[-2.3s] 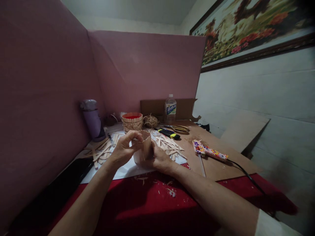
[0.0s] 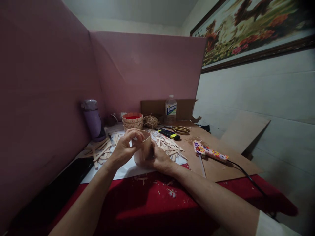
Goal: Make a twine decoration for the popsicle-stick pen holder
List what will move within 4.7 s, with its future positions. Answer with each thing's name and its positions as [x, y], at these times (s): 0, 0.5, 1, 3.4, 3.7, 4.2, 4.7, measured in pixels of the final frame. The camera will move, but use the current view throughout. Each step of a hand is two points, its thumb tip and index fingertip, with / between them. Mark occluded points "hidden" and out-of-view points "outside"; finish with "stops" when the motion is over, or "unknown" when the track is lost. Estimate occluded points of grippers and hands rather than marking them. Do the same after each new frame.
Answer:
popsicle-stick pen holder: [143, 147] [142, 148] [142, 148] [156, 137] [155, 138] [151, 147] [146, 141]
left hand: [144, 143]/[142, 144] [143, 144]/[141, 142] [143, 145]/[142, 141] [142, 152]/[152, 154] [143, 151]/[150, 147] [153, 157]/[148, 126] [152, 154]/[145, 125]
right hand: [141, 165]/[144, 137] [141, 164]/[144, 138] [141, 164]/[144, 138] [157, 145]/[167, 124] [155, 145]/[165, 124] [151, 156]/[160, 132] [148, 155]/[160, 130]

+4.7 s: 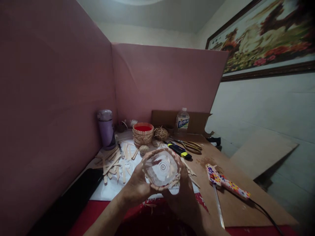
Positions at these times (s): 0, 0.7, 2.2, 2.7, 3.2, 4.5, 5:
popsicle-stick pen holder: [161, 168] [156, 161] [154, 159] [153, 160] [153, 161] [151, 163] [159, 163]
left hand: [168, 188]/[162, 151] [161, 165]/[158, 156] [157, 158]/[156, 155] unknown
right hand: [162, 183]/[177, 158] [158, 178]/[166, 153] [160, 173]/[161, 156] [176, 160]/[179, 150] [174, 162]/[171, 155] [164, 177]/[161, 158] [167, 180]/[164, 169]

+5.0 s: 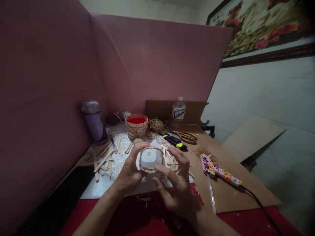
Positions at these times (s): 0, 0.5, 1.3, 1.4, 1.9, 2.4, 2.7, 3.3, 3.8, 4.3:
popsicle-stick pen holder: [151, 159] [154, 159] [155, 160] [155, 161] [155, 162] [153, 165] [160, 165] [161, 166] [158, 177] [154, 176]
left hand: [152, 168]/[150, 147] [152, 165]/[151, 148] [155, 167]/[151, 149] [155, 168]/[151, 149] [156, 174]/[155, 149] [151, 180]/[152, 148] [158, 173]/[157, 149] [163, 178]/[159, 150] [157, 201]/[162, 162] [152, 201]/[158, 162]
right hand: [160, 177]/[156, 166] [161, 174]/[154, 171] [163, 173]/[156, 173] [162, 174]/[155, 172] [162, 172]/[160, 162] [160, 173]/[157, 175] [159, 173]/[158, 172] [161, 173]/[158, 174] [175, 157]/[167, 157] [174, 166]/[164, 161]

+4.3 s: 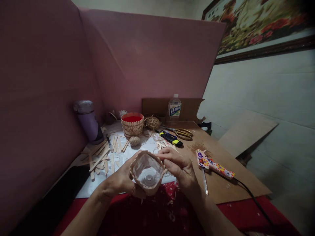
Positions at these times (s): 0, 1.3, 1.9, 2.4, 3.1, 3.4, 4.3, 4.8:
popsicle-stick pen holder: [147, 172] [153, 170] [153, 169] [147, 157] [153, 158] [148, 163] [151, 163] [148, 158]
left hand: [146, 197]/[152, 159] [156, 183]/[156, 155] [157, 183]/[155, 154] [156, 168]/[148, 146] [157, 173]/[150, 144] [153, 183]/[153, 151] [151, 172]/[152, 151] [156, 171]/[148, 146]
right hand: [166, 162]/[157, 157] [163, 161]/[157, 158] [162, 160]/[157, 160] [160, 158]/[161, 147] [151, 171]/[159, 170] [154, 177]/[156, 170] [161, 157]/[157, 152] [159, 158]/[159, 145]

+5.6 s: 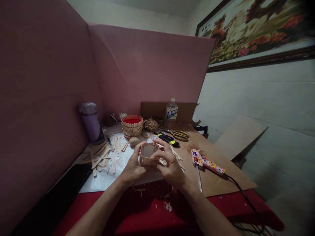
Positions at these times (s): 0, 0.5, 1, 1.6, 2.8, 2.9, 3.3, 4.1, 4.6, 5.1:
left hand: [155, 165]/[148, 144] [152, 165]/[143, 150] [151, 166]/[143, 157] [155, 168]/[142, 149] [154, 166]/[145, 147] [155, 166]/[143, 144] [149, 155]/[135, 138] [139, 150]/[138, 155] [139, 150]/[138, 155] [145, 161]/[145, 165]
right hand: [154, 162]/[151, 161] [159, 168]/[151, 172] [159, 170]/[153, 173] [160, 169]/[157, 169] [157, 172]/[153, 170] [157, 170]/[156, 162] [146, 171]/[153, 145] [145, 172]/[150, 152] [145, 174]/[146, 155] [145, 174]/[150, 147]

